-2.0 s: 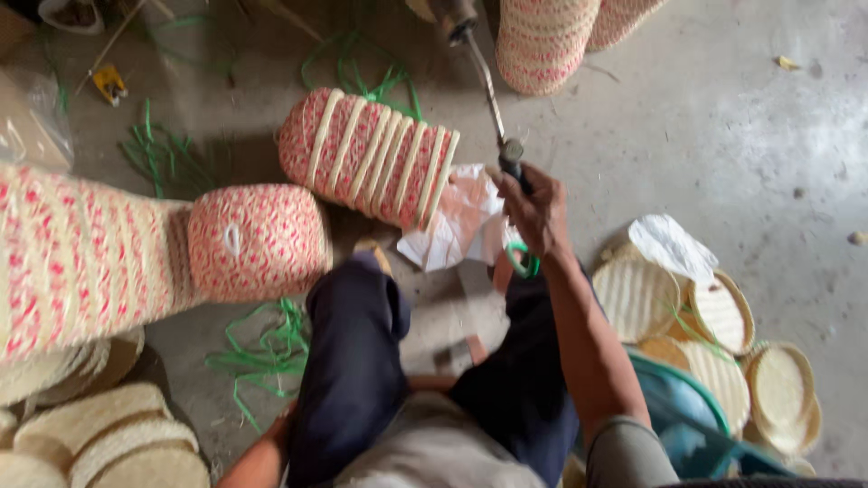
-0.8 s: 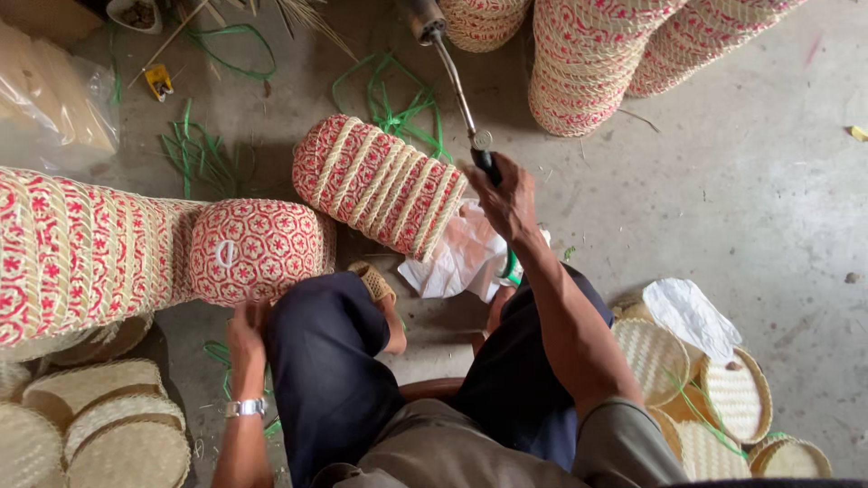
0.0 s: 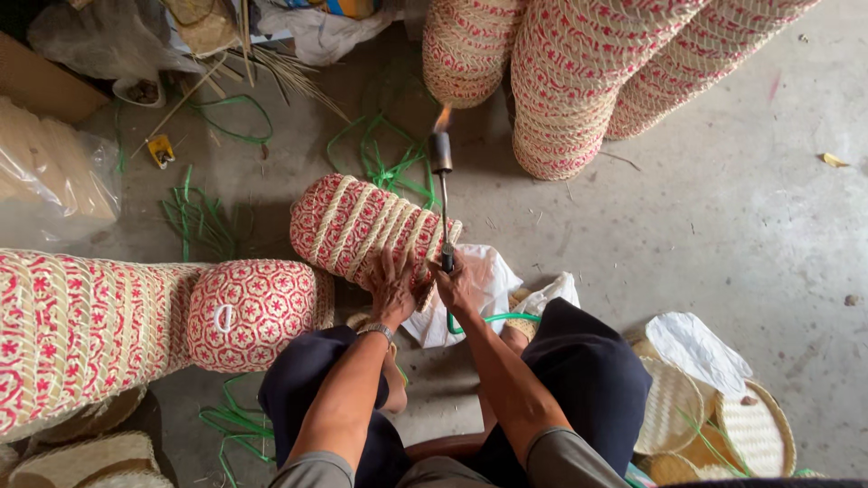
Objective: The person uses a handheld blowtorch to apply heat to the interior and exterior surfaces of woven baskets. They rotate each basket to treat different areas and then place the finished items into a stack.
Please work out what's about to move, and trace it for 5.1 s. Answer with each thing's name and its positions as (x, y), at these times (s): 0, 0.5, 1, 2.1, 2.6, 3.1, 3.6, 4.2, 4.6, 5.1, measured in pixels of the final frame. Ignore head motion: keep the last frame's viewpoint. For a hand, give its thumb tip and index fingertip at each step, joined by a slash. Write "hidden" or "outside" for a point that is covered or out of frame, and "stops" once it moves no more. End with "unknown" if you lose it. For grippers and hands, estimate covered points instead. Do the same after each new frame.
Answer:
gas blowtorch with green hose: (445, 206) (436, 212) (458, 219) (390, 426) (421, 449) (470, 414) (481, 398) (457, 422) (424, 387) (460, 368)
red-patterned square woven basket: (434, 258) (435, 271) (432, 295) (353, 304) (316, 325) (319, 325) (288, 318) (274, 308) (353, 310) (354, 326)
short stack of nested red-patterned baskets: (369, 235) (370, 237) (350, 239) outside stops
left hand: (414, 283)/(409, 245) (412, 295)/(402, 258) (382, 274)/(356, 249) (309, 362)/(308, 350) (268, 387)/(239, 355) (263, 396)/(244, 362) (254, 392)/(240, 365) (263, 381)/(249, 356) (329, 379)/(330, 354) (349, 388)/(357, 374)
right hand: (425, 257)/(436, 257) (428, 272)/(433, 272) (442, 292)/(450, 295) (464, 473)/(477, 451) outside/(507, 485) (515, 481)/(528, 462) (524, 454)/(539, 441) (506, 469)/(514, 453) (460, 452)/(479, 436) (481, 442)/(497, 427)

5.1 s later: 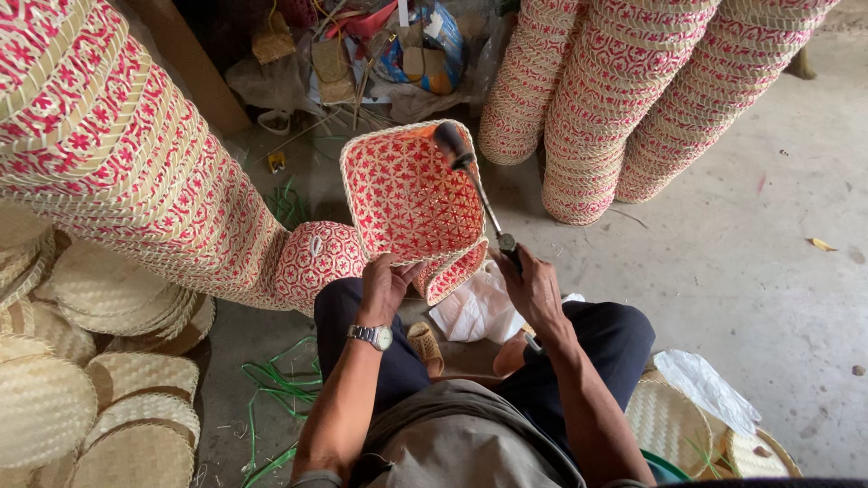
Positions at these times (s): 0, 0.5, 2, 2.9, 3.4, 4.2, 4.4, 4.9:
gas blowtorch with green hose: (483, 198) (530, 151) (438, 239) (443, 211) (468, 213) (461, 217) (451, 208) (467, 245)
red-patterned square woven basket: (412, 194) (440, 209) (407, 203) (403, 211) (391, 200) (382, 185) (403, 196) (395, 184)
left hand: (396, 253)/(404, 246) (425, 273)/(423, 263) (380, 256)/(375, 237) (382, 261)/(368, 240) (376, 256)/(367, 237) (381, 252)/(370, 238) (396, 259)/(392, 243) (382, 254)/(368, 235)
right hand: (492, 258)/(504, 260) (511, 217)/(522, 229) (469, 275)/(476, 272) (481, 257)/(489, 258) (497, 266)/(504, 272) (479, 264)/(483, 268) (469, 263)/(477, 267) (493, 276)/(505, 280)

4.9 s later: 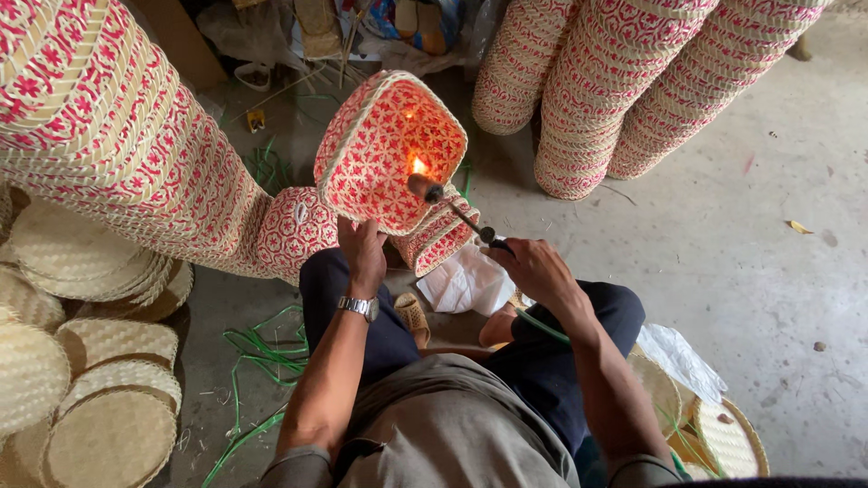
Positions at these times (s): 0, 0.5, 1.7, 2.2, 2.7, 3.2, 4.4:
gas blowtorch with green hose: (465, 218) (468, 219) (467, 188) (546, 159) (558, 149) (523, 185) (520, 186)
red-patterned square woven basket: (391, 152) (382, 145) (425, 173) (416, 172) (453, 210) (355, 151) (329, 166)
left hand: (375, 225)/(361, 205) (367, 219)/(348, 204) (388, 226)/(388, 217) (383, 223)/(328, 192) (442, 289)/(420, 236) (366, 183)/(353, 194) (225, 165)/(257, 144)
right hand: (491, 251)/(502, 256) (502, 264)/(509, 270) (490, 239)/(497, 237) (515, 224)/(527, 241) (521, 210)/(535, 219) (545, 246)/(551, 260) (564, 249)/(584, 272)

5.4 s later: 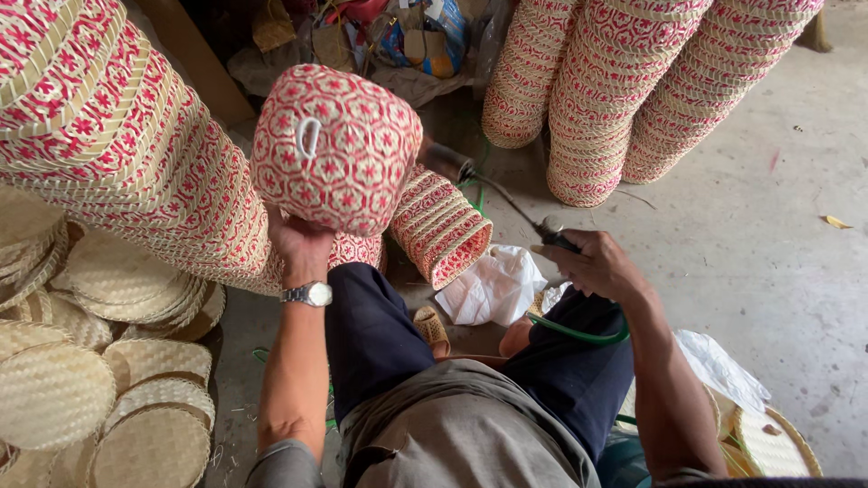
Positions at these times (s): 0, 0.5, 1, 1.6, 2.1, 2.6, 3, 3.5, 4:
gas blowtorch with green hose: (507, 199) (497, 208) (505, 206) (501, 185) (472, 201) (485, 193) (477, 214) (489, 219) (540, 175)
red-patterned square woven basket: (336, 149) (341, 145) (340, 153) (362, 166) (382, 167) (393, 185) (367, 167) (358, 149) (358, 171)
left hand: (265, 196)/(299, 175) (266, 194)/(288, 168) (264, 187)/(280, 166) (311, 177)/(321, 198) (331, 187)/(344, 200) (345, 192)/(353, 209) (311, 183)/(323, 170) (291, 190)/(311, 171) (271, 167)/(286, 159)
right hand: (544, 256)/(554, 270) (537, 263)/(548, 278) (551, 256)/(569, 275) (531, 239)/(555, 256) (522, 244)/(539, 247) (536, 238)/(556, 249) (525, 259)/(536, 263) (542, 261)/(553, 272) (579, 234)/(597, 255)

